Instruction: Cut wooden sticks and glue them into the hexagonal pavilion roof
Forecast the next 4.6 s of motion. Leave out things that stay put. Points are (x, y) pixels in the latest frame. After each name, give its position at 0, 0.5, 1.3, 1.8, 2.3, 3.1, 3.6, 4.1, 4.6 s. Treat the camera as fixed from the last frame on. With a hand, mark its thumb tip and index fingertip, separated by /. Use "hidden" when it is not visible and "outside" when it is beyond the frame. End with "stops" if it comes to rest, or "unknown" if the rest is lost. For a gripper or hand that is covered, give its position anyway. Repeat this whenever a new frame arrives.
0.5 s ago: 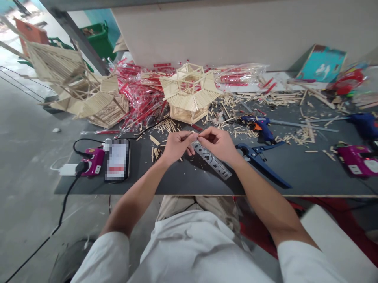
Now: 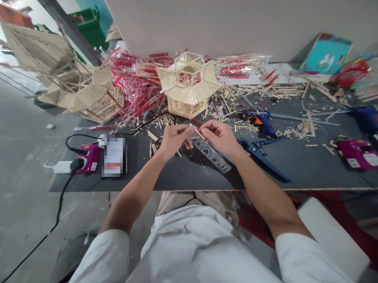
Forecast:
clear stencil ruler: (211, 154) (208, 148) (207, 145) (205, 145) (204, 145) (201, 143) stops

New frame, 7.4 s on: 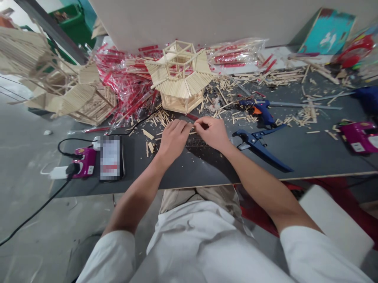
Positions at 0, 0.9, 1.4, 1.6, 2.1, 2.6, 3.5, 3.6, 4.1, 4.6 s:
blue cutting pliers: (259, 146) (262, 146) (261, 148) (255, 149) (214, 143) (208, 142) (207, 142) (207, 142) (206, 141) (207, 139)
right hand: (196, 125)/(194, 130) (263, 161)/(267, 133) (263, 160)/(266, 141) (260, 158)/(260, 147) (218, 148)/(212, 148) (211, 153)/(202, 148) (207, 154)/(203, 144) (207, 154)/(203, 145) (207, 151)/(208, 161) (210, 150)/(211, 158)

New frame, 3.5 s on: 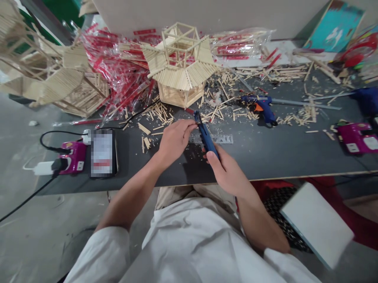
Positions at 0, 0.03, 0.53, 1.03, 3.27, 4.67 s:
blue cutting pliers: (207, 139) (207, 139) (206, 138) (207, 136) (214, 147) (214, 147)
blue glue gun with orange trigger: (263, 105) (263, 105) (263, 105) (263, 105) (264, 99) (222, 95)
short wooden stick: (197, 125) (197, 125) (196, 125) (195, 121) (191, 119) (191, 118)
left hand: (194, 126)/(196, 124) (194, 126)/(196, 124) (190, 125)/(196, 124) (187, 124)/(194, 122) (191, 119)/(192, 118) (191, 120)/(184, 109)
right hand: (208, 152)/(203, 141) (208, 152)/(203, 141) (207, 148)/(207, 159) (209, 147)/(210, 155) (251, 107)/(262, 106) (218, 108)/(224, 105)

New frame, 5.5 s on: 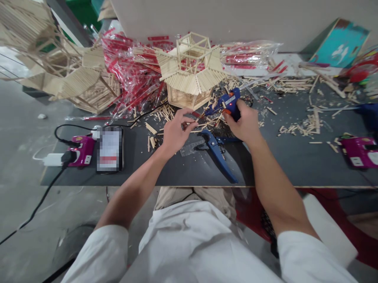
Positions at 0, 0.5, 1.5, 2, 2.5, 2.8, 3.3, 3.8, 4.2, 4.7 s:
blue glue gun with orange trigger: (229, 102) (233, 101) (222, 104) (222, 105) (232, 101) (253, 106) (256, 114) stops
short wooden stick: (197, 121) (193, 115) (187, 118) (186, 118) (186, 117) (198, 121) (201, 129) (203, 136) (211, 130) (226, 115)
left hand: (196, 123)/(192, 112) (193, 118)/(185, 111) (188, 112)/(180, 114) (188, 112)/(180, 114) (188, 112)/(178, 113) (200, 123)/(192, 113) (204, 129)/(198, 118) (205, 138)/(197, 115) (199, 121)/(197, 117) (183, 83)/(181, 91)
right hand: (225, 114)/(229, 112) (225, 113)/(233, 108) (217, 117)/(221, 112) (216, 117)/(221, 111) (221, 115)/(230, 107) (242, 116)/(254, 113) (202, 128)/(205, 129) (202, 137)/(202, 135) (210, 130)/(211, 132) (228, 113)/(226, 115)

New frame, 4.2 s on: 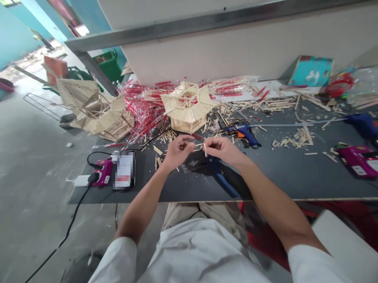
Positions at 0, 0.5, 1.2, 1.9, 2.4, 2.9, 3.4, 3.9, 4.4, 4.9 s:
small hexagonal stick pavilion: (188, 107) (188, 106) (186, 110) (186, 113) (189, 110) (191, 111) (193, 111) (194, 112) stops
short wooden stick: (205, 149) (217, 137) (216, 136) (217, 120) (208, 87) (207, 99) (204, 101) (202, 104) (203, 105) (207, 106)
left hand: (195, 143)/(193, 140) (181, 115)/(181, 120) (181, 122)/(182, 121) (180, 119)/(181, 119) (189, 125)/(185, 119) unknown
right hand: (203, 150)/(205, 151) (217, 135)/(217, 136) (215, 136)/(216, 135) (218, 117)/(220, 118) (205, 85)/(210, 90) (201, 95)/(206, 102) (200, 98)/(203, 103) (199, 101)/(203, 105) (200, 104)/(204, 107) (205, 106)/(207, 108)

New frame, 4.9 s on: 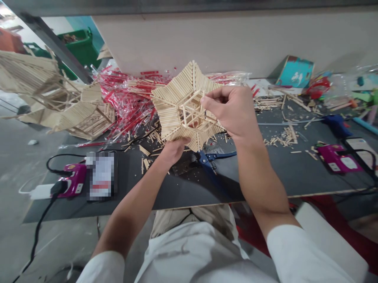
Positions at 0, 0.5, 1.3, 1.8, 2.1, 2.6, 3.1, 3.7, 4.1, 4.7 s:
right hand: (200, 100)/(202, 103) (201, 103)/(206, 105) (203, 103)/(208, 110) stops

